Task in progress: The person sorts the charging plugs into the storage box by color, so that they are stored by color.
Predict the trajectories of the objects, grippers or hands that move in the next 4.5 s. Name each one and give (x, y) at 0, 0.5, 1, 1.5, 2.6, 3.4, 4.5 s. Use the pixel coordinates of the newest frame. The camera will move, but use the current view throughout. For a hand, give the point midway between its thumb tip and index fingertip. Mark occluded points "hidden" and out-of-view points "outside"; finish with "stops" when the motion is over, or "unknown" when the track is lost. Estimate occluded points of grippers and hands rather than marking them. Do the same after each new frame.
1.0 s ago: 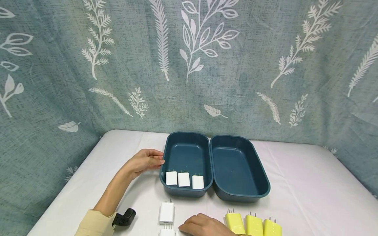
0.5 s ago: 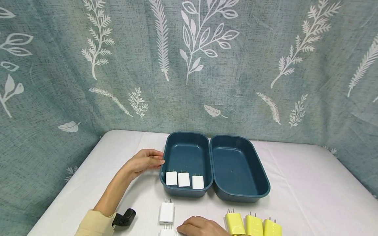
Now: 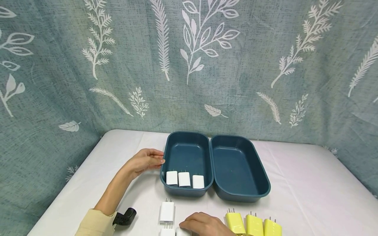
white charging plug: hidden (189, 219) (194, 193) (191, 163) (177, 161) (175, 162) (174, 161)
right hand: (186, 229) (193, 213) (199, 189) (196, 161) (182, 157) (179, 158) (177, 158)

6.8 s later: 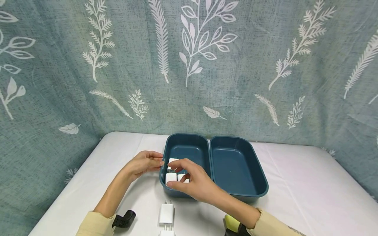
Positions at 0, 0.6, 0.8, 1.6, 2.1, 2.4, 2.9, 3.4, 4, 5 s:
white charging plug: (167, 214) (167, 214) (167, 214) (167, 214) (165, 216) (165, 216) (165, 215) (167, 215) (166, 212) (167, 201)
right hand: (173, 174) (170, 189) (170, 195) (172, 210) (169, 214) (169, 210) (168, 210) (168, 209) (170, 208) (173, 201)

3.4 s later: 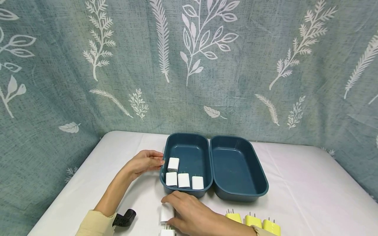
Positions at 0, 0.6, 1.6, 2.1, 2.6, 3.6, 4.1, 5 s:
white charging plug: (167, 214) (167, 211) (168, 200) (174, 188) (179, 181) (187, 161) (186, 162) (185, 165)
right hand: (169, 208) (170, 207) (174, 200) (179, 190) (185, 180) (192, 160) (190, 159) (189, 158)

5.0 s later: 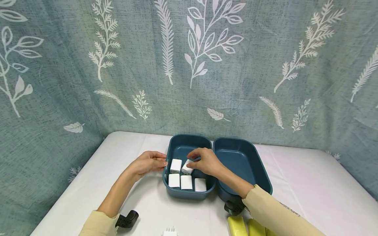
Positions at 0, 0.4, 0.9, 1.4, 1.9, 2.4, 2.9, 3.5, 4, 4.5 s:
right hand: (192, 160) (193, 158) (195, 162) (186, 175) (177, 194) (169, 220) outside outside outside outside

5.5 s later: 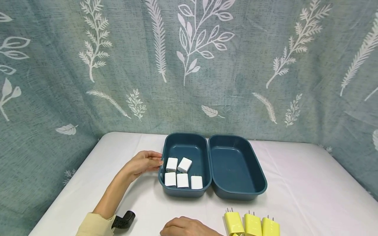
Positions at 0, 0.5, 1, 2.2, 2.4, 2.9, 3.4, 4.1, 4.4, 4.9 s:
white charging plug: hidden (165, 233) (174, 225) (193, 167) (194, 162) (195, 161) (196, 161) (197, 166) stops
right hand: outside (171, 233) (180, 221) (197, 166) (197, 162) (198, 160) (198, 160) (198, 159) (197, 159) (202, 162)

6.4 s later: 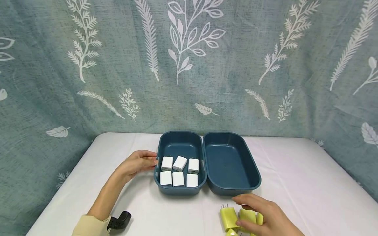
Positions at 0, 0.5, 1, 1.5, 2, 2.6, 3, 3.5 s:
yellow charging plug: (229, 219) (229, 219) (229, 219) (229, 219) (231, 215) (232, 207) (235, 194) (231, 177)
right hand: (235, 206) (231, 215) (230, 214) (230, 214) (231, 211) (233, 203) (239, 191) (235, 173)

